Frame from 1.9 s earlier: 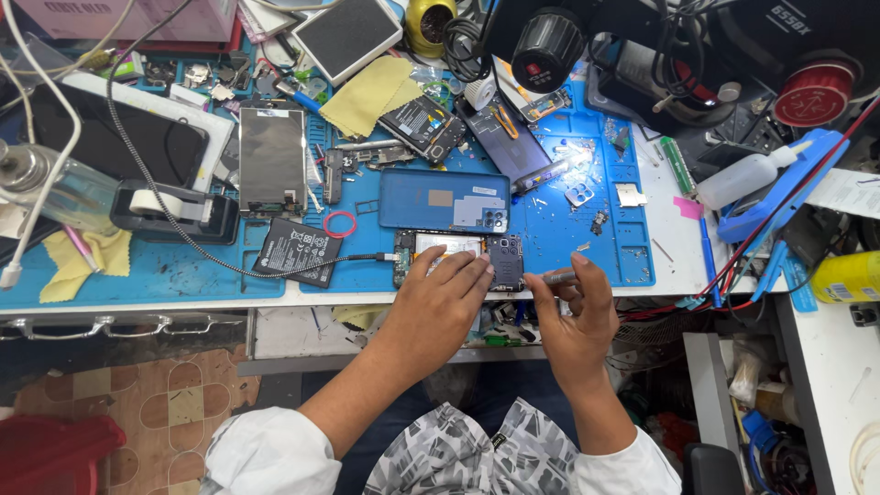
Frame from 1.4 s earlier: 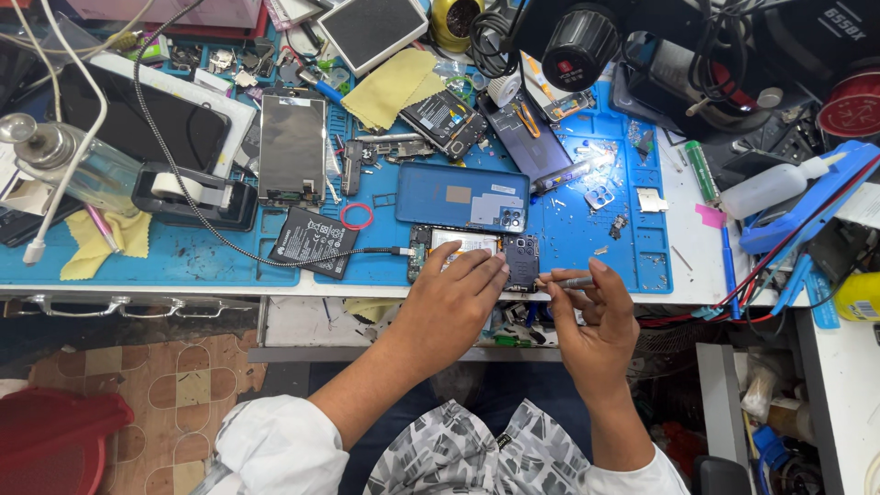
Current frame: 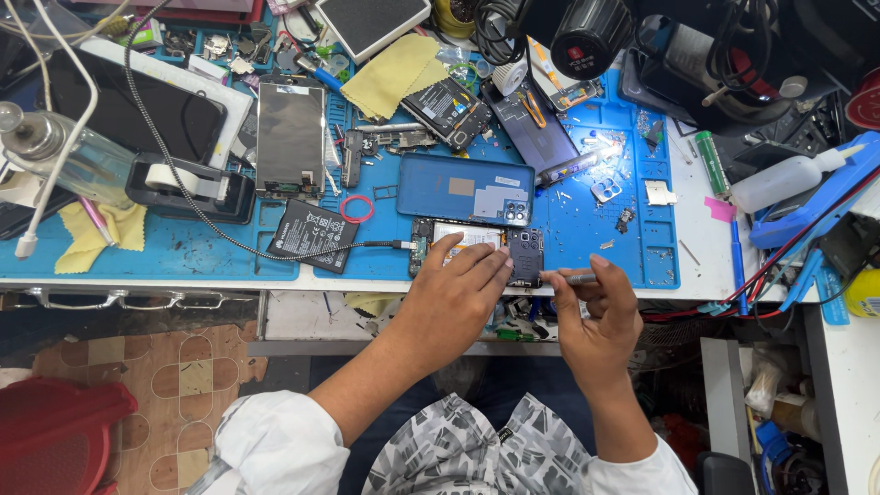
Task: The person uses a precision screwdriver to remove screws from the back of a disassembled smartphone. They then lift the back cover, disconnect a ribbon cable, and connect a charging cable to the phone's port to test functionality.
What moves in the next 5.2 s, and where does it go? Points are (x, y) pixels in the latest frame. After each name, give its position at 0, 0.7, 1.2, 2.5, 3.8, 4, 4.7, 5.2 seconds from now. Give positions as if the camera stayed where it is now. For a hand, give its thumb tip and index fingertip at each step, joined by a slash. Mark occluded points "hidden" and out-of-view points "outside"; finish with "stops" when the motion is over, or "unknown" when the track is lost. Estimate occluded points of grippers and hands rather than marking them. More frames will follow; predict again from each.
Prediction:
precision screwdriver with red cap: (577, 279) (577, 266) (571, 259) (587, 273) (604, 271) (614, 269) (548, 283) (568, 263)
left hand: (490, 290)/(506, 261) (502, 285)/(507, 261) stops
right hand: (554, 282)/(595, 258) (567, 258)/(597, 229) (572, 267)/(583, 227) (555, 277)/(623, 237) (575, 283)/(641, 244) (585, 278)/(652, 241) (540, 283)/(550, 273) (563, 265)/(570, 261)

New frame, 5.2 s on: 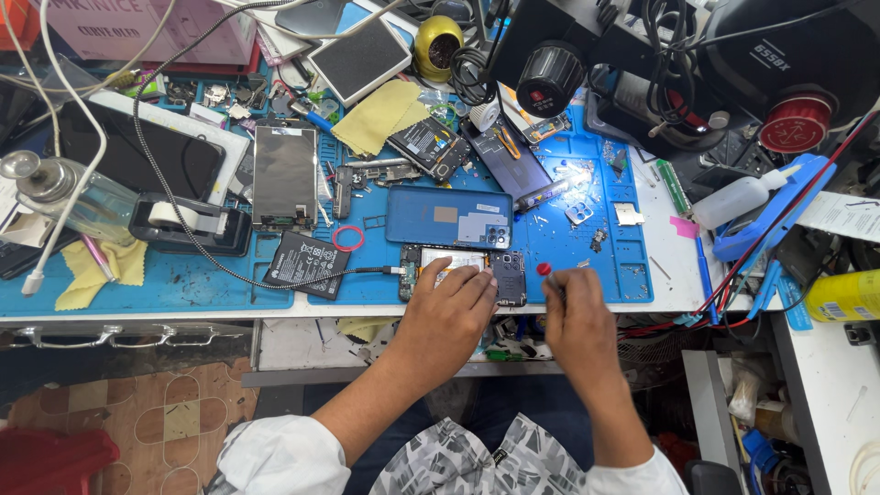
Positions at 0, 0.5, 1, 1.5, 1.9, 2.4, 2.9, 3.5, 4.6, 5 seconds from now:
precision screwdriver with red cap: (553, 285) (575, 265) (550, 293) (536, 287) (534, 277) (536, 272) (532, 269) (531, 276) (550, 276) (549, 276)
right hand: (548, 287)/(554, 282) (573, 272)/(578, 256) (534, 306)/(576, 263) (517, 295)/(548, 260) (528, 292)/(543, 246) (529, 273)/(540, 240) (536, 273)/(540, 239) (538, 277)/(540, 243) (524, 292)/(576, 237) (529, 291)/(573, 239)

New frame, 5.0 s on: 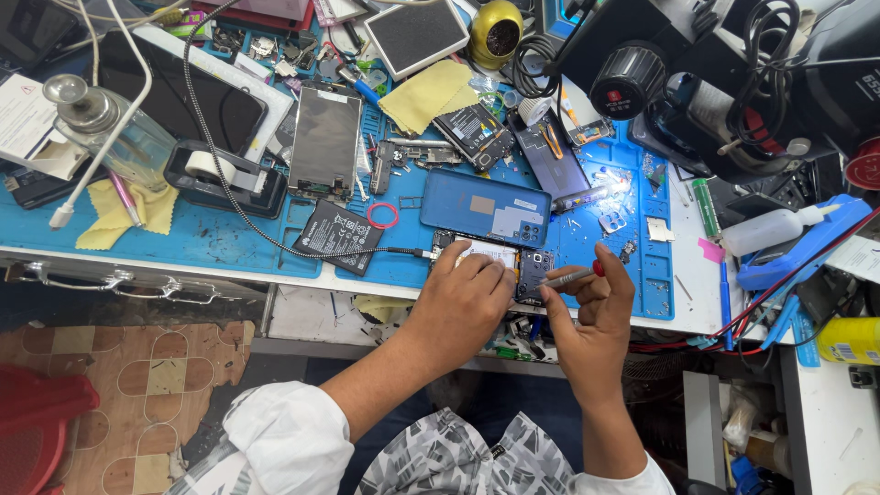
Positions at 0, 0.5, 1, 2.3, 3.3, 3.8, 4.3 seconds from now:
precision screwdriver with red cap: (567, 279) (628, 279) (617, 286) (569, 277) (567, 280) (566, 281) (562, 269)
right hand: (543, 292)/(598, 246) (610, 285)/(664, 260) (598, 293)/(653, 274) (543, 286)/(592, 251) (545, 293)/(593, 252) (543, 290)/(588, 255) (555, 274)/(582, 242)

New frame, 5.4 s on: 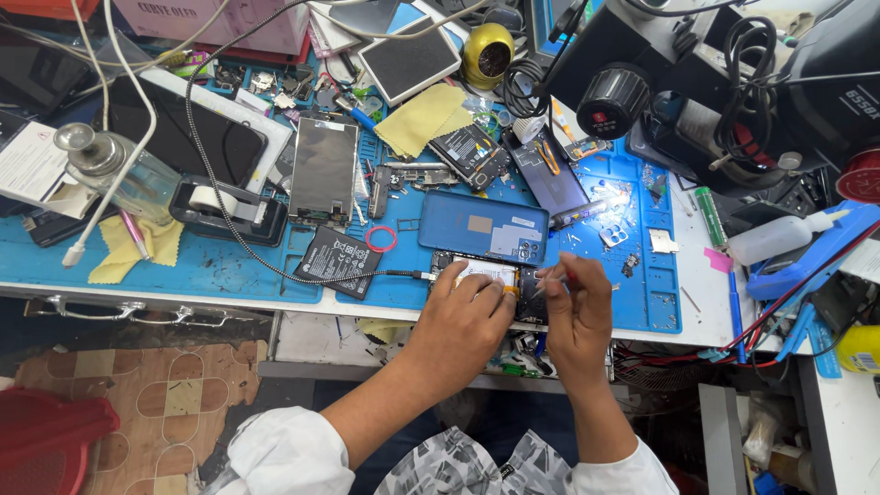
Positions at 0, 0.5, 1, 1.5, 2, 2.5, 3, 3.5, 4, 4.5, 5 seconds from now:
precision screwdriver with red cap: (554, 279) (567, 281) (570, 281) (565, 281) (623, 287) (623, 283) (600, 289) (578, 281) (579, 278) (574, 268) (568, 272)
right hand: (548, 283)/(568, 252) (541, 299)/(595, 250) (539, 297)/(600, 247) (548, 298)/(595, 243) (604, 293)/(650, 268) (599, 288)/(655, 266) (571, 295)/(637, 265) (559, 284)/(593, 252) (574, 283)/(596, 243) (573, 278)/(598, 237) (578, 267)/(580, 237)

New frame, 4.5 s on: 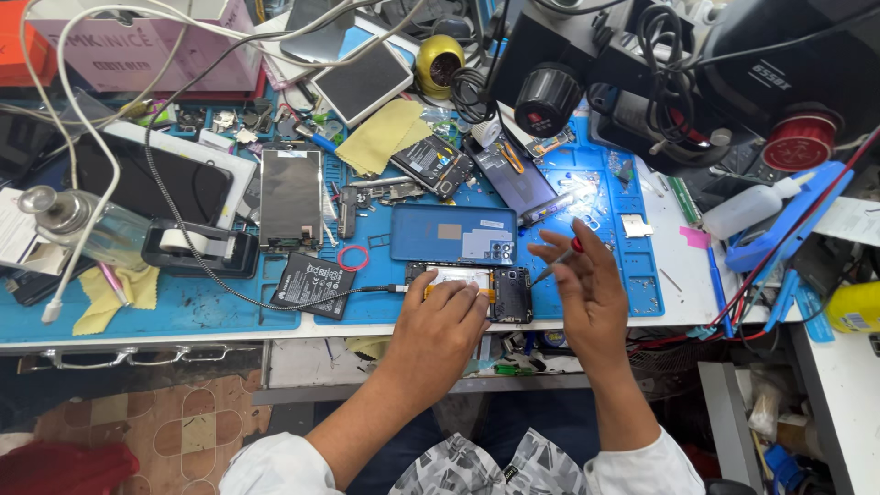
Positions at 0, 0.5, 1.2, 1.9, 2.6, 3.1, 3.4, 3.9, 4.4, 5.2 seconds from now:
precision screwdriver with red cap: (555, 263) (551, 267) (559, 265) (563, 276) (575, 272) (571, 270) (579, 269) (568, 260) (558, 265) (524, 271)
left hand: (483, 325)/(484, 297) (479, 324)/(480, 296) (480, 324)/(482, 297) (479, 326)/(480, 297) (479, 327)/(480, 298) (481, 326)/(482, 298) (483, 326)/(484, 298) (483, 328)/(483, 297) (481, 329)/(482, 302) (460, 346)/(461, 312)
right hand: (556, 273)/(574, 230) (559, 262)/(557, 231) (538, 276)/(575, 238) (539, 291)/(589, 243) (553, 287)/(607, 240) (558, 276)/(573, 252) (565, 279)/(599, 247) (541, 270)/(602, 231) (535, 269)/(577, 239) (518, 290)/(532, 253)

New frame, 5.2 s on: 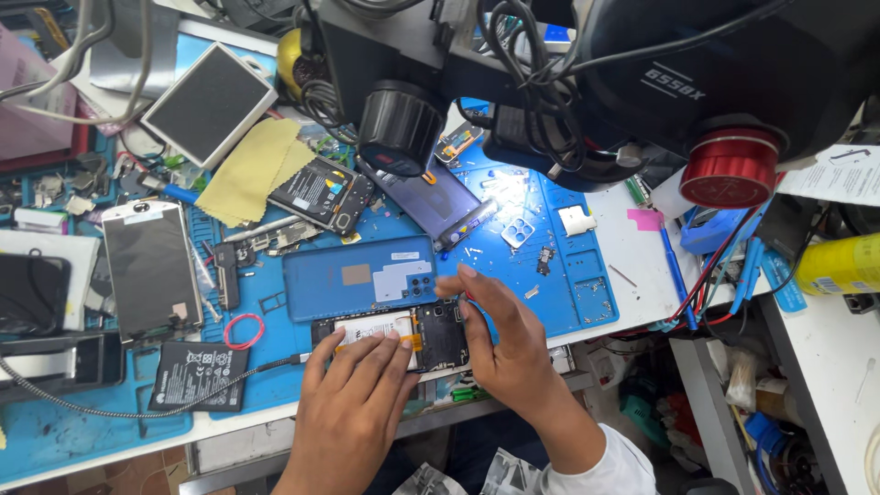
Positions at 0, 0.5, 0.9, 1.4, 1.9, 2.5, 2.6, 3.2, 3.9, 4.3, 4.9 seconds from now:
precision screwdriver with red cap: (462, 293) (463, 292) (447, 291) (470, 288) (491, 294) (513, 283) (519, 276) (517, 276) (511, 283) (558, 271) (532, 287)
left hand: (413, 379)/(406, 344) (412, 383)/(405, 347) (414, 383)/(407, 347) (418, 384)/(408, 348) (422, 385)/(416, 348) (433, 383)/(424, 347) stops
right hand: (462, 311)/(464, 276) (446, 302)/(452, 281) (438, 300)/(433, 275) (460, 301)/(478, 255) (479, 306)/(503, 265) (493, 301)/(535, 248) (492, 297)/(547, 241) (494, 296)/(543, 243) (491, 301)/(531, 248) (531, 283)/(595, 235) (516, 296)/(552, 261)

